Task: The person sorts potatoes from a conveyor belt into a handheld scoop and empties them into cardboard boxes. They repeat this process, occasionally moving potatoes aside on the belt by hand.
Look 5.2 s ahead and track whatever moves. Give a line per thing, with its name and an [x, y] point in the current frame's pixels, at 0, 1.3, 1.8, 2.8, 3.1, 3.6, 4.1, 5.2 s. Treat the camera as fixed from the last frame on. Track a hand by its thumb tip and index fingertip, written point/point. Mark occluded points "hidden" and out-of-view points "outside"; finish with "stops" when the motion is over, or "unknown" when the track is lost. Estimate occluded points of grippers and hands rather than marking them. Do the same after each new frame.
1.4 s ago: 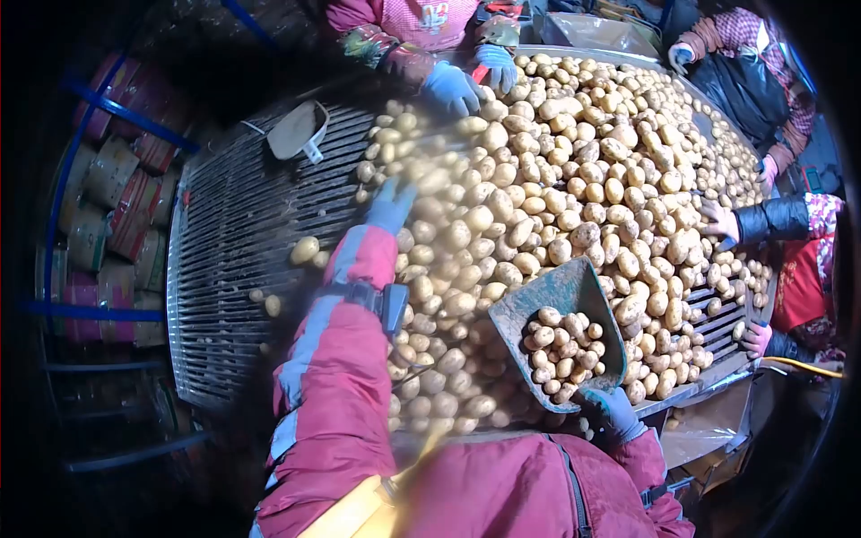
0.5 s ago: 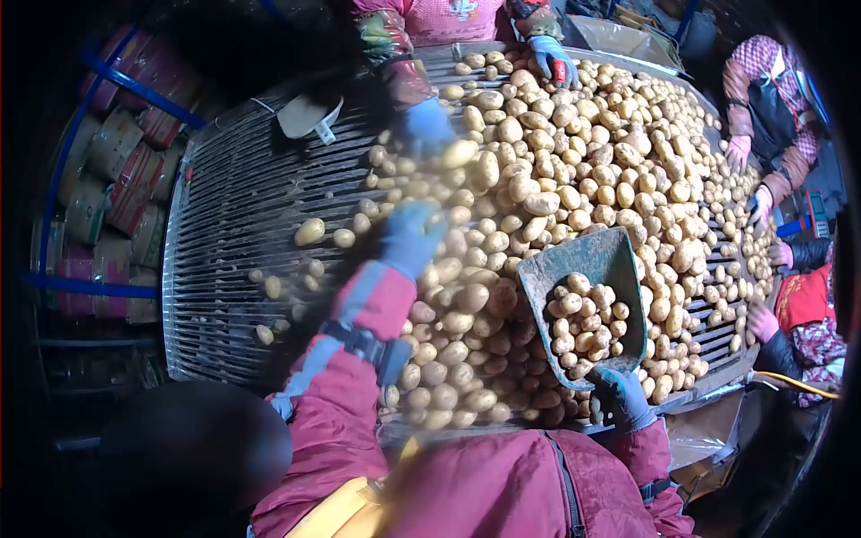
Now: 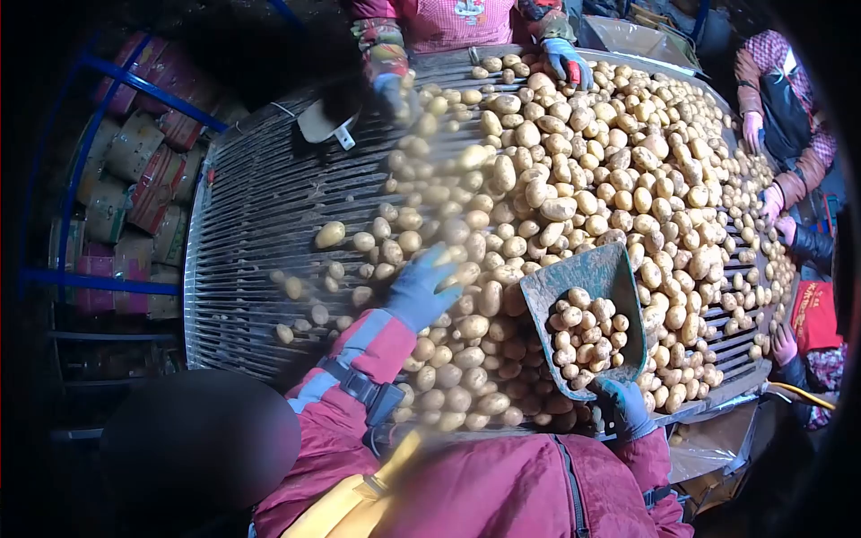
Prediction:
green metal scoop: [584, 320] [583, 322] [583, 324] [581, 324] [579, 325] [564, 331] stops
batch of small potatoes: [587, 335] [584, 338] [583, 339] [584, 342] [582, 343] [567, 350] [569, 346] [571, 344]
left hand: [456, 285]/[456, 261] [440, 182]/[437, 176] [447, 191]/[445, 184] [450, 208]/[445, 201] [428, 211]/[441, 206] [515, 251]/[532, 254] [453, 233]/[447, 221] [420, 195]/[426, 191]
right hand: [602, 382]/[594, 389] [595, 382]/[590, 389] [596, 384]/[591, 389] [592, 396]/[589, 389] [593, 400]/[587, 395] [586, 398]/[580, 397] [590, 390]/[582, 391] [592, 388]/[582, 388]

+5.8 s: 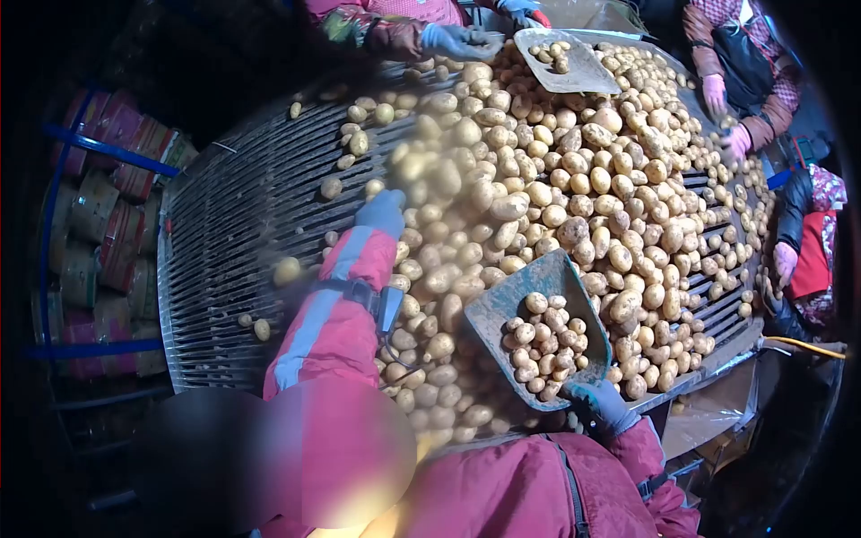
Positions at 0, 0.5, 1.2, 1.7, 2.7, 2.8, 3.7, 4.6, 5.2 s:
green metal scoop: [541, 330] [542, 330] [591, 345] [678, 396] [745, 457] [747, 449] [739, 424] [758, 444] [726, 395]
batch of small potatoes: [545, 346] [547, 346] [589, 362] [672, 407] [743, 458] [746, 450] hidden hidden hidden
left hand: [398, 211]/[398, 200] [432, 229]/[467, 231] [511, 297]/[521, 281] [565, 334]/[575, 295] [552, 331]/[568, 288] [551, 332]/[568, 287] [558, 333]/[563, 286] [550, 328]/[556, 283] [655, 331]/[668, 269]
right hand: [573, 387]/[564, 391] [571, 389]/[567, 396] [600, 406]/[594, 410] [655, 447]/[635, 468] [734, 462]/[725, 460] [738, 453]/[730, 451] [740, 439]/[737, 436] [745, 457]/[742, 452] [721, 454]/[712, 458]

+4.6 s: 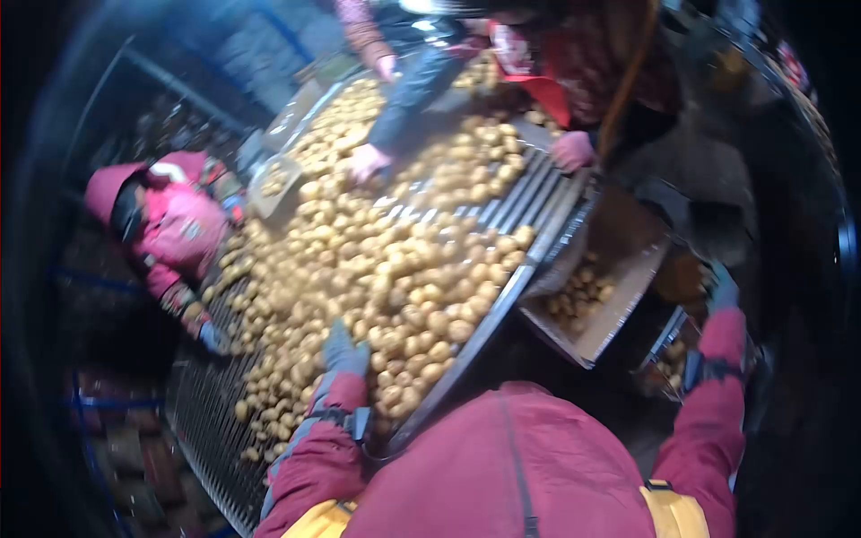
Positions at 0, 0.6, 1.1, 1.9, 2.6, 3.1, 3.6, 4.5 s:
green metal scoop: [717, 234] [545, 261] [498, 250] [466, 251] [478, 262] [493, 288] [541, 328] [545, 302]
large brownish potato: hidden hidden hidden hidden [340, 266] [392, 273] [550, 275] hidden
left hand: [362, 344]/[332, 317] [401, 290]/[368, 247] [444, 245]/[426, 214] [382, 267]/[381, 249] [332, 258]/[345, 253] [381, 254]/[411, 262] [548, 285]/[556, 259] [478, 225]/[480, 211]
right hand: [716, 259]/[708, 259] [605, 309]/[602, 321] [555, 303]/[552, 316] [488, 299]/[489, 313] [504, 310]/[508, 328] [523, 344]/[528, 356] [549, 368]/[555, 395] [565, 351]/[564, 387]

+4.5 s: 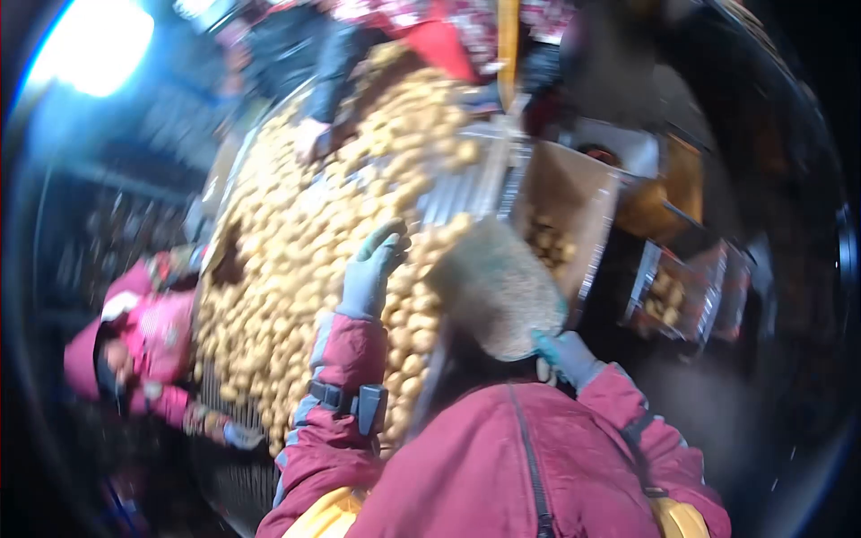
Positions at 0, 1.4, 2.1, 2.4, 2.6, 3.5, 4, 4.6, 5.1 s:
green metal scoop: [496, 291] [464, 267] [380, 285] [372, 291] [375, 293] [436, 299] [493, 330] [519, 326] [483, 286]
oblong yellow potato: hidden hidden hidden hidden [260, 398] [330, 365] [466, 275] hidden hidden
left hand: [394, 241]/[396, 224] [404, 240]/[400, 227] [251, 371]/[251, 366] [276, 350]/[272, 339] [252, 381]/[260, 375] [297, 343]/[326, 326] [476, 257]/[484, 239] [536, 221]/[532, 201] [418, 317]/[408, 302]
right hand: [532, 335]/[542, 370] [493, 312]/[505, 348] [418, 315]/[434, 337] [407, 322]/[417, 338] [413, 321]/[424, 341] [485, 334]/[499, 348] [533, 356]/[554, 376] [555, 359]/[564, 374] [522, 330]/[532, 353]

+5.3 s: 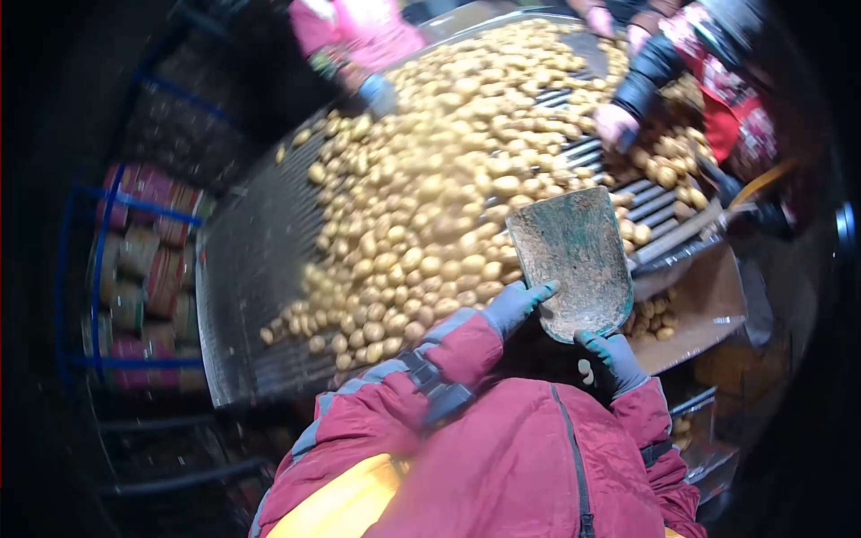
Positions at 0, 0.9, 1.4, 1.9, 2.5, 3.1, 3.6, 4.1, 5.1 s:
green metal scoop: [573, 264] [276, 350] [321, 303] [389, 215] [448, 144] [307, 326] [352, 326] [411, 279] [466, 125]
left hand: [551, 286]/[551, 290] [265, 355]/[250, 357] [317, 312]/[301, 310] [389, 221]/[362, 215] [465, 147]/[424, 141] [310, 329]/[282, 319] [351, 336]/[329, 330] [418, 291]/[404, 281] [488, 128]/[454, 134]
right hand: [581, 334]/[576, 333] [332, 393]/[330, 394] [358, 354]/[360, 350] [416, 274]/[421, 283] [483, 213]/[482, 215] [345, 383]/[352, 385] [395, 375]/[399, 379] [472, 332]/[471, 338] [518, 194]/[516, 200]

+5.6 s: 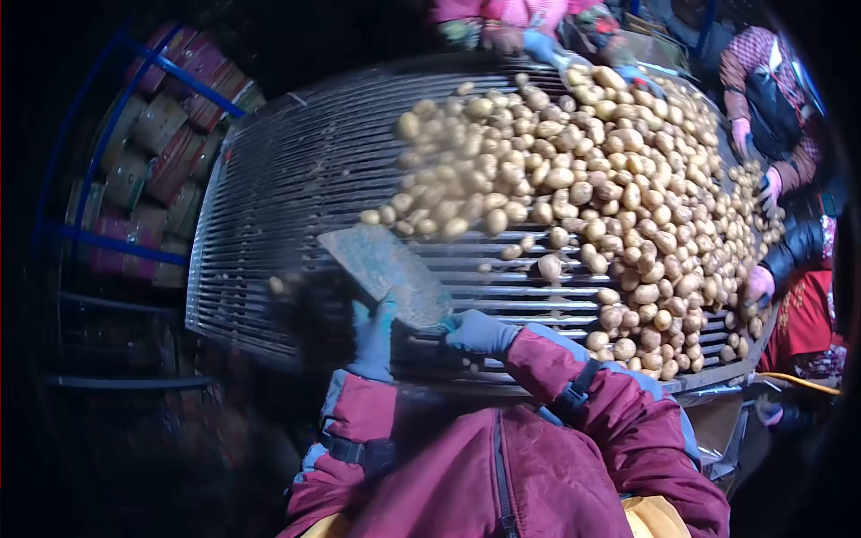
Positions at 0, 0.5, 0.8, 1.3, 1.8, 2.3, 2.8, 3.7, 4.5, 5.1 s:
green metal scoop: [387, 276] [301, 282] [372, 227] [312, 291] [442, 196] [604, 187] [681, 199] [475, 275] [611, 320] [708, 383]
left hand: [389, 296]/[378, 285] [296, 291]/[283, 294] [365, 241]/[342, 239] [306, 300]/[283, 302] [431, 199]/[413, 192] [609, 190]/[576, 167] [689, 210]/[657, 168] [454, 296]/[441, 269] [486, 312]/[494, 307] [583, 398]/[581, 348]
right hand: [446, 345]/[445, 342] [342, 333]/[345, 337] [397, 295]/[399, 298] [358, 346]/[359, 349] [457, 260]/[455, 265] [599, 263]/[593, 268] [669, 259]/[661, 258] [488, 357]/[493, 355] [581, 407]/[591, 399] [666, 448]/[668, 443]

